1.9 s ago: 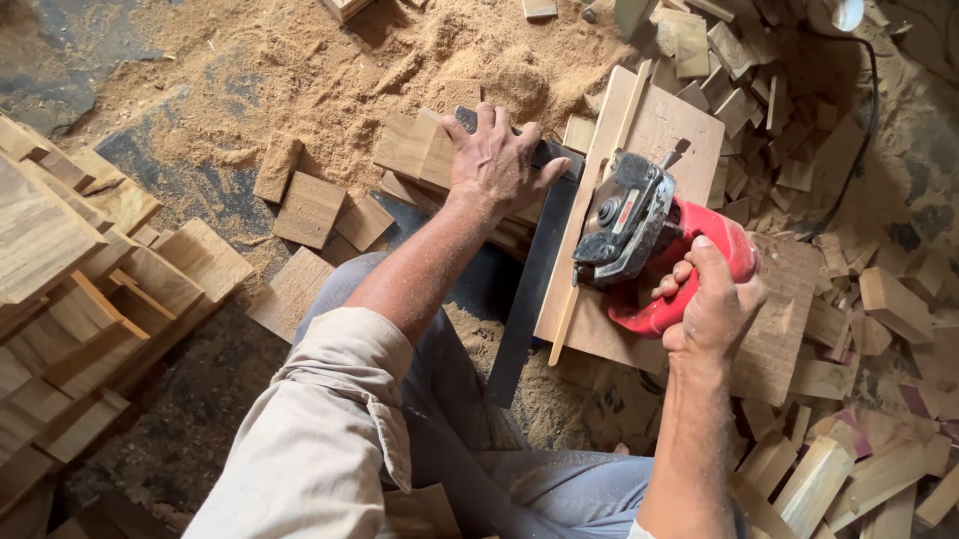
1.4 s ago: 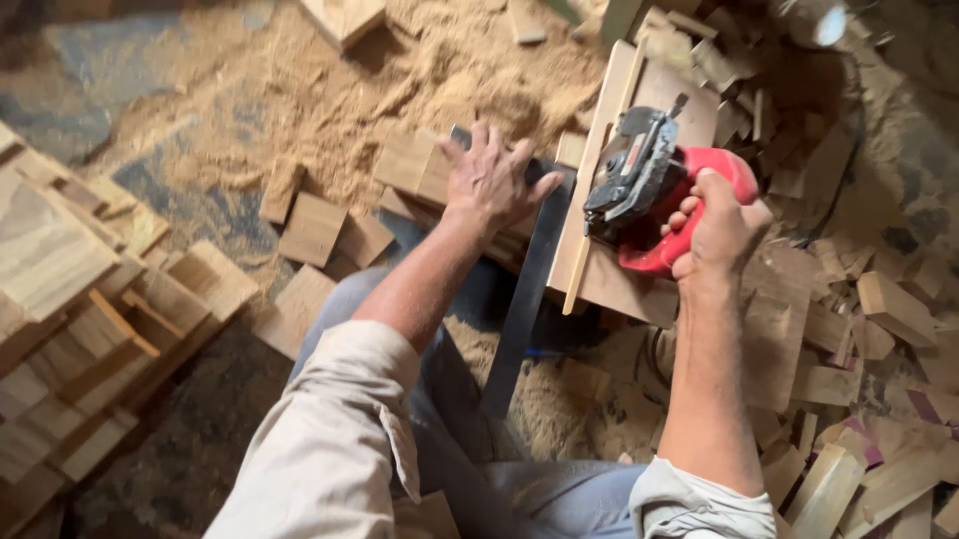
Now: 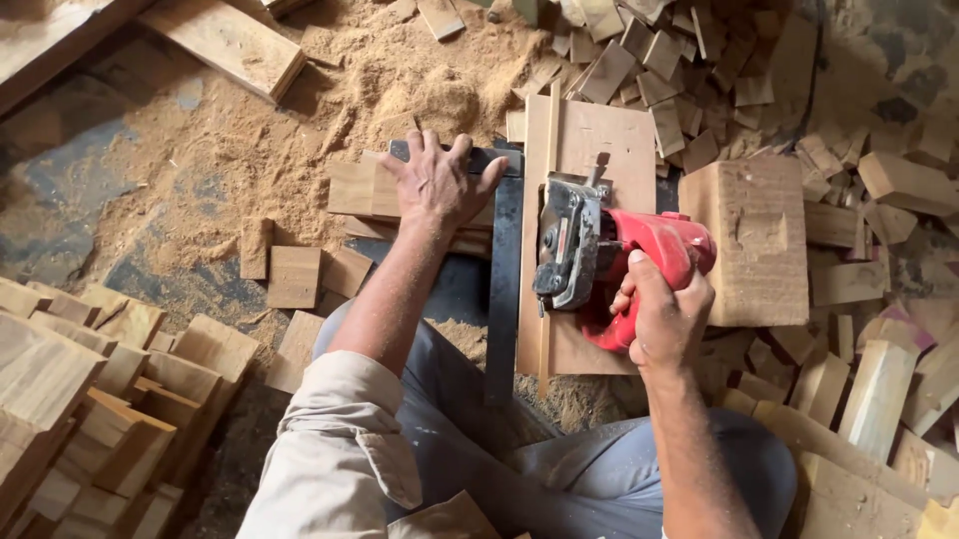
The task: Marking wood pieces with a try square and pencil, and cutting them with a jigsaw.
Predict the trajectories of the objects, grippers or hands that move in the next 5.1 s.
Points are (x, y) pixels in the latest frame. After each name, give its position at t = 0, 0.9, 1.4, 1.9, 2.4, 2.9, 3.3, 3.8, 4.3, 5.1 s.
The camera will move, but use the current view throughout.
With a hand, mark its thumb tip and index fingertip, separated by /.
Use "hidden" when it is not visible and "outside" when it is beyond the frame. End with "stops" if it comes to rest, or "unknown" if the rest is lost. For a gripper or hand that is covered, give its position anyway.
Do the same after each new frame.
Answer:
red power saw on a wooden base plate: (607, 252) (592, 176) (743, 235) (744, 241) (621, 228) (618, 175) (704, 188) (774, 249) (779, 233) (779, 233)
black metal try square: (506, 247) (501, 235) (497, 245) (503, 255) (510, 249) (513, 247) (501, 248) (486, 255) (492, 260) (514, 221)
left hand: (502, 163)/(458, 146) (496, 154)/(457, 140) (497, 165)/(456, 148) (502, 168)/(460, 152) (508, 165)/(466, 145) (511, 165)/(468, 139) (500, 167)/(461, 146) (490, 169)/(453, 151) (495, 176)/(452, 159) (509, 128)/(466, 99)
right hand: (638, 256)/(635, 253) (633, 158)/(629, 164) (807, 221)/(801, 216) (788, 237)/(784, 231) (648, 223)/(645, 227) (648, 157)/(645, 158) (752, 177)/(749, 173) (823, 237)/(827, 233) (833, 242)/(866, 243) (529, 270)/(527, 284)

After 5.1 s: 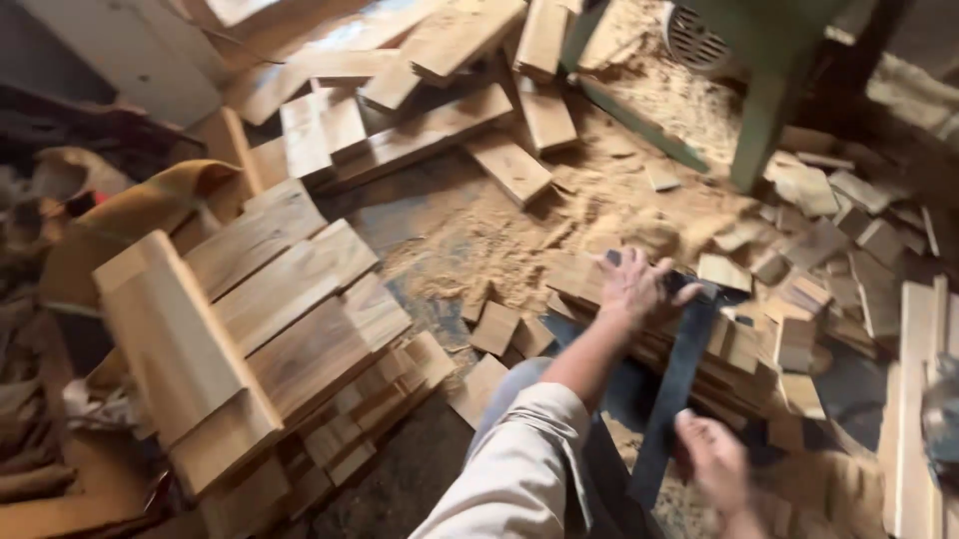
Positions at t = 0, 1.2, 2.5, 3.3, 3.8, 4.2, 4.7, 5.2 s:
red power saw on a wooden base plate: (938, 419) (938, 419) outside (762, 424) (765, 414) (764, 404) (759, 398) (758, 393)
black metal try square: (682, 367) (771, 400) (664, 391) (665, 387) (670, 382) stops
short wooden plank: (652, 311) (651, 320) (613, 323) stops
left hand: (699, 290)/(666, 261) (657, 345)/(663, 302) (682, 327)/(649, 295) (683, 315)/(651, 291) (686, 314)/(654, 291) stops
right hand: (685, 418)/(679, 432) (725, 434)/(720, 446) outside (804, 447)/(797, 449) (802, 441)/(795, 442) (804, 426)/(797, 431) (807, 419)/(800, 427) (808, 416)/(803, 423)

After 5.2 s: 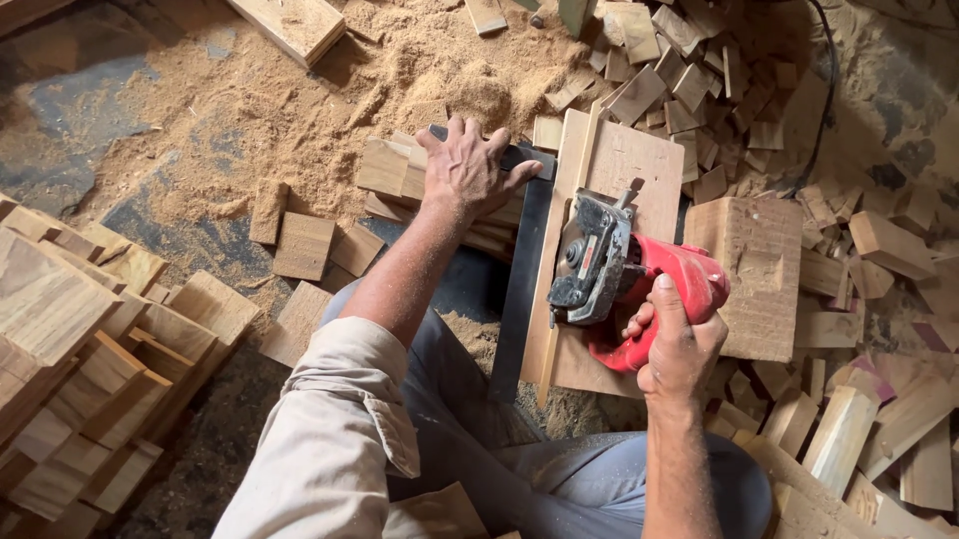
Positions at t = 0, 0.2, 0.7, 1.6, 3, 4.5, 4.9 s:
red power saw on a wooden base plate: (623, 269) (623, 266) (623, 271) (621, 273) (618, 250) (622, 165) (642, 120)
left hand: (540, 166)/(498, 142) (538, 166)/(500, 142) (539, 161)/(498, 139) (536, 163)/(496, 141) (533, 159)/(492, 138) (525, 152)/(488, 133) (525, 152)/(488, 131)
right hand: (664, 280)/(657, 286) (665, 274)/(656, 282) (664, 281)/(654, 282) (661, 288)/(653, 294) (665, 264)/(658, 269) (672, 156)/(661, 164) (694, 93)/(687, 111)

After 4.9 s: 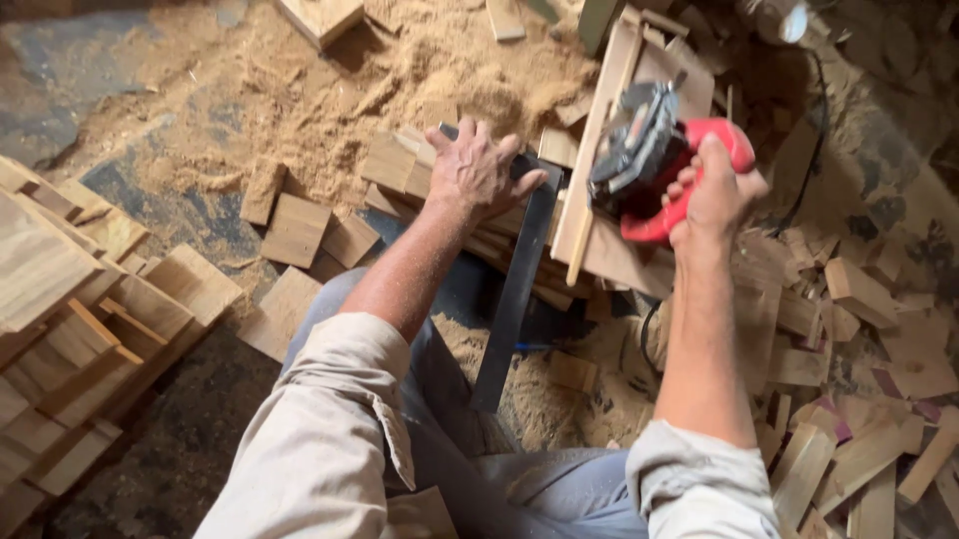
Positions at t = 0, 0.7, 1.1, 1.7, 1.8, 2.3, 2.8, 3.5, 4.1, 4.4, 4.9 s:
red power saw on a wooden base plate: (662, 157) (766, 353) (752, 331) (770, 340) stops
black metal try square: (527, 258) (517, 268) (512, 277) (516, 279) (520, 280) (593, 269) (598, 250) (554, 256) (622, 265) (753, 297) (741, 293)
short wooden plank: (462, 189) (462, 189) (462, 189) (462, 189) (462, 189) (483, 186) (374, 143) outside outside outside hidden
short wooden plank: hidden hidden hidden hidden hidden hidden (489, 212) (489, 212) (489, 212) (496, 209) (473, 200)
left hand: (543, 173)/(507, 147) (549, 190)/(519, 144) (538, 198)/(505, 151) (545, 200)/(509, 159) (549, 201)/(512, 160) (494, 245)/(529, 174) (389, 231)/(331, 146) outside outside (469, 279)/(515, 183) (505, 259)/(552, 229)
right hand: (715, 138)/(706, 154) (823, 359)/(812, 366) (808, 336)/(812, 328) (649, 333)/(638, 331) (521, 340)/(524, 335) (543, 318)/(547, 330) (551, 296)/(561, 300) (518, 312)/(526, 315) (555, 335)/(562, 335) (622, 376)/(627, 379) (626, 377)/(630, 386)

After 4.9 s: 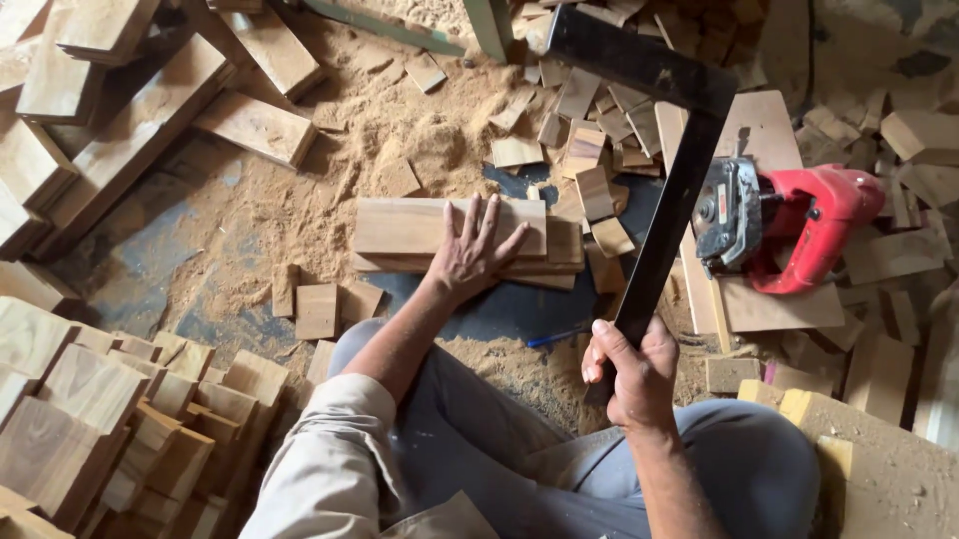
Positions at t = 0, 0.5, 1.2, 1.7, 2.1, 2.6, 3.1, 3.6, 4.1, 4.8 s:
red power saw on a wooden base plate: (764, 219) (764, 219) (764, 219) (764, 219) (764, 219) (764, 219) (777, 220) (659, 256) (586, 268) (580, 257)
black metal try square: (677, 195) (674, 208) (671, 210) (609, 227) (518, 253) (512, 260) (508, 258) (512, 259) (514, 250) (514, 248)
short wooden plank: (451, 228) (448, 226) (503, 213) (465, 221) (472, 228) (472, 218) stops
left hand: (508, 263)/(528, 218) (498, 270)/(515, 184) (534, 243)/(574, 180) (485, 268)/(526, 199) (500, 192)/(483, 150) (495, 197)/(466, 176) (495, 195)/(459, 175) (498, 192)/(461, 173) (496, 183)/(464, 173) (497, 176)/(462, 167)
right hand: (600, 324)/(610, 331) (600, 335)/(610, 338) (602, 328)/(614, 327) (565, 332)/(575, 328) (508, 326)/(519, 321) (677, 250)/(706, 240) (827, 195)/(827, 197) (696, 251)/(696, 252) (618, 278)/(615, 282) (608, 269)/(609, 270)

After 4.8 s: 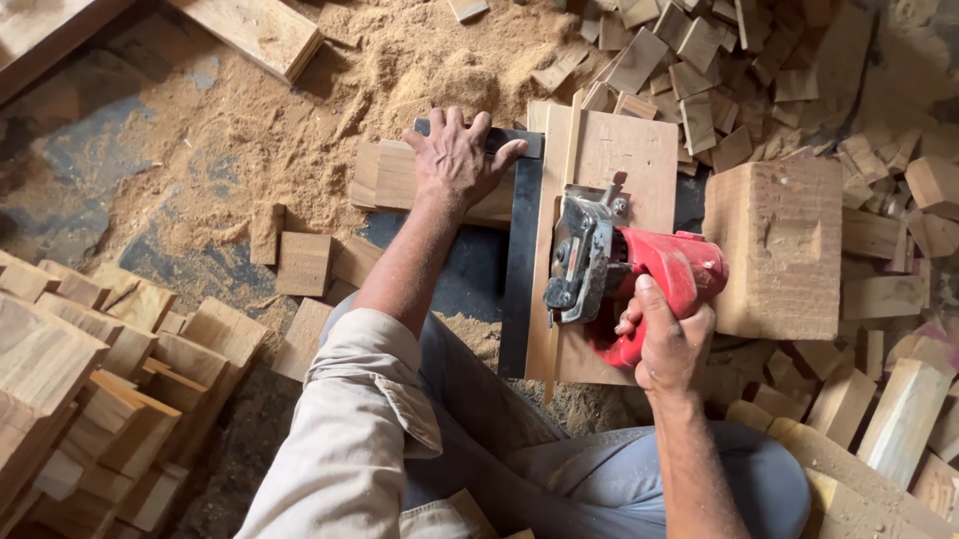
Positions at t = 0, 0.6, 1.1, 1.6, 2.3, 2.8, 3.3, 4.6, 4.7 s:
red power saw on a wooden base plate: (617, 262) (614, 249) (614, 242) (615, 236) (614, 216) (608, 199) (611, 184) (604, 127) (609, 104)
left hand: (524, 144)/(479, 121) (524, 140)/(480, 122) (522, 137)/(479, 122) (521, 137)/(479, 120) (515, 130)/(475, 120) (510, 128)/(472, 115) stops
right hand: (645, 281)/(642, 281) (649, 267)/(645, 266) (648, 259)/(644, 260) (649, 252)/(647, 247) (653, 230)/(650, 231) (648, 209)/(646, 203) (651, 189)/(650, 196) (649, 114)/(647, 134) (651, 85)/(651, 107)

